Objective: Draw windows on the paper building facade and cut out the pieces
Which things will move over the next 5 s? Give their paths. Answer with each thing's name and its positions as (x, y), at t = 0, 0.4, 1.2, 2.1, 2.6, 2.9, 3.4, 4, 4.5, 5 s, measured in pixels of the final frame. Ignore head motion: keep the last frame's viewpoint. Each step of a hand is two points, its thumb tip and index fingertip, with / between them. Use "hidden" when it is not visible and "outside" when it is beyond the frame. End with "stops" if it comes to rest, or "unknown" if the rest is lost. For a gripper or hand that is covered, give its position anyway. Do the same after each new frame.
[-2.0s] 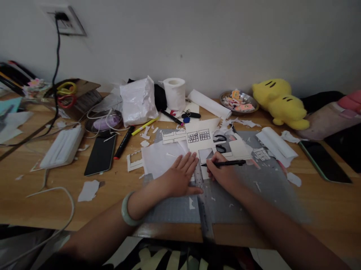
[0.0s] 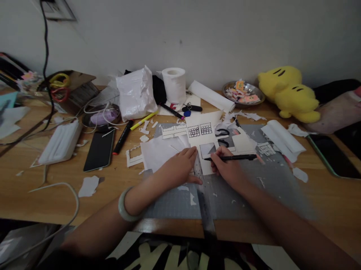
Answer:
black pen: (231, 157) (231, 157) (230, 159) (227, 159) stops
left hand: (203, 184)/(199, 152) (204, 174)/(193, 151) (203, 185)/(197, 162) (203, 185)/(198, 165) (203, 185)/(197, 165) (203, 185)/(197, 165) (203, 183)/(197, 164) stops

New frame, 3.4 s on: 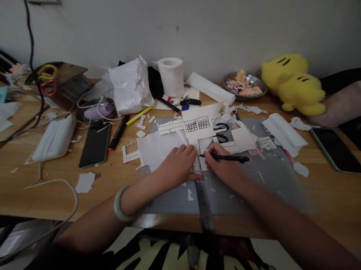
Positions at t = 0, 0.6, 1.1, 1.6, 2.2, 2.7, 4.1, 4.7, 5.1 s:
black pen: (226, 157) (227, 158) (226, 158) (226, 156) (234, 146) (231, 150) (229, 153) (227, 155) (227, 158)
right hand: (205, 152)/(209, 156) (205, 153)/(209, 157) (204, 152)/(208, 156) (204, 150)/(209, 154) (213, 140)/(217, 146) (209, 146)/(212, 151) (207, 150)/(211, 154) (207, 151)/(212, 155) (208, 154)/(213, 158)

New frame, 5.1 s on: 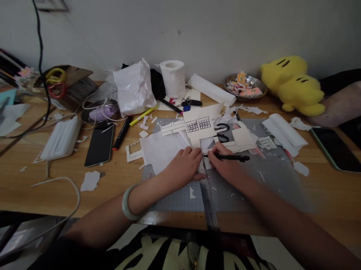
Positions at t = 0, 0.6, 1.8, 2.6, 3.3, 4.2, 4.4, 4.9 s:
black pen: (227, 157) (226, 155) (229, 155) (238, 142) (238, 142) (229, 180) (246, 180) (246, 173)
metal ruler: (208, 194) (208, 194) (208, 193) (207, 193) (206, 193) (226, 162) (240, 164) (241, 160)
left hand: (204, 177)/(200, 159) (204, 177)/(200, 160) (204, 177)/(199, 160) (203, 178)/(197, 155) (203, 179)/(197, 153) (208, 158)/(195, 145) (211, 170)/(204, 145) (199, 161)/(209, 148)
right hand: (209, 153)/(214, 156) (211, 159)/(216, 162) (210, 155)/(215, 158) (224, 139)/(229, 145) (222, 139)/(228, 145) (225, 171)/(217, 171) (234, 166)/(230, 171) (235, 163)/(232, 170)

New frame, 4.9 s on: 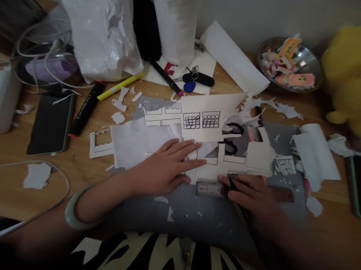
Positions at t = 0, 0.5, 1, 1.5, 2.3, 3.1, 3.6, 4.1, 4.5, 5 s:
black pen: (246, 216) (235, 208) (238, 209) (238, 210) (238, 211) (238, 210) (238, 211) (237, 210) (254, 188) (243, 189)
left hand: (187, 178)/(205, 162) (188, 178)/(205, 160) (193, 190)/(204, 161) (193, 189)/(204, 160) (196, 188)/(204, 160) (194, 188)/(203, 161) (195, 189)/(201, 179) (198, 217)/(202, 204) (196, 222)/(199, 208) (197, 222)/(199, 210)
right hand: (236, 195)/(228, 198) (232, 194)/(224, 199) (229, 193)/(220, 189) (229, 194)/(219, 188) (227, 196)/(219, 189) (227, 196)/(219, 189) (228, 196)/(218, 191) (228, 197)/(218, 192) (219, 178)/(220, 178) (211, 177)/(219, 191)

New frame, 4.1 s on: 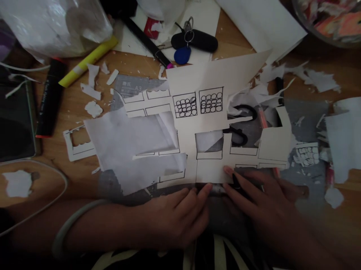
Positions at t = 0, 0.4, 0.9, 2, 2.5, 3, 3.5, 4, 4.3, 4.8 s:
black pen: (246, 214) (273, 199) (256, 195) (278, 205) (273, 230) (273, 229) (273, 230) (286, 217) (288, 215) (288, 207)
right hand: (236, 198)/(224, 190) (225, 181)/(226, 181) (214, 177)/(225, 194) (228, 179)/(244, 198) (222, 185)/(230, 206) (221, 185)/(233, 205) (221, 185)/(230, 206) (231, 181)/(245, 202) (236, 180)/(249, 202) (239, 178)/(254, 200)

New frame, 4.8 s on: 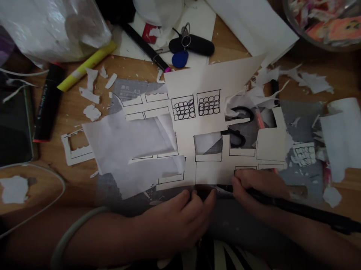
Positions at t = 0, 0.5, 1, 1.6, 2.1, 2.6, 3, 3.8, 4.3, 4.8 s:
black pen: (287, 207) (291, 208) (299, 173) (296, 177) (297, 187) (293, 187) (292, 189) stops
metal ruler: (249, 192) (249, 192) (246, 193) (244, 197) (238, 199) stops
left hand: (200, 226)/(210, 208) (200, 226)/(209, 208) (197, 220)/(205, 209) (201, 216)/(213, 210) (202, 207)/(211, 181) (201, 207)/(208, 182) (203, 208)/(207, 183) stops
right hand: (238, 179)/(254, 200) (239, 181)/(252, 202) (258, 152)/(269, 171) (251, 158)/(249, 170) (238, 164)/(251, 176) (237, 162)/(249, 176) (238, 162)/(251, 176) (236, 168)/(251, 181) (239, 169)/(251, 181) (238, 176)/(251, 185)

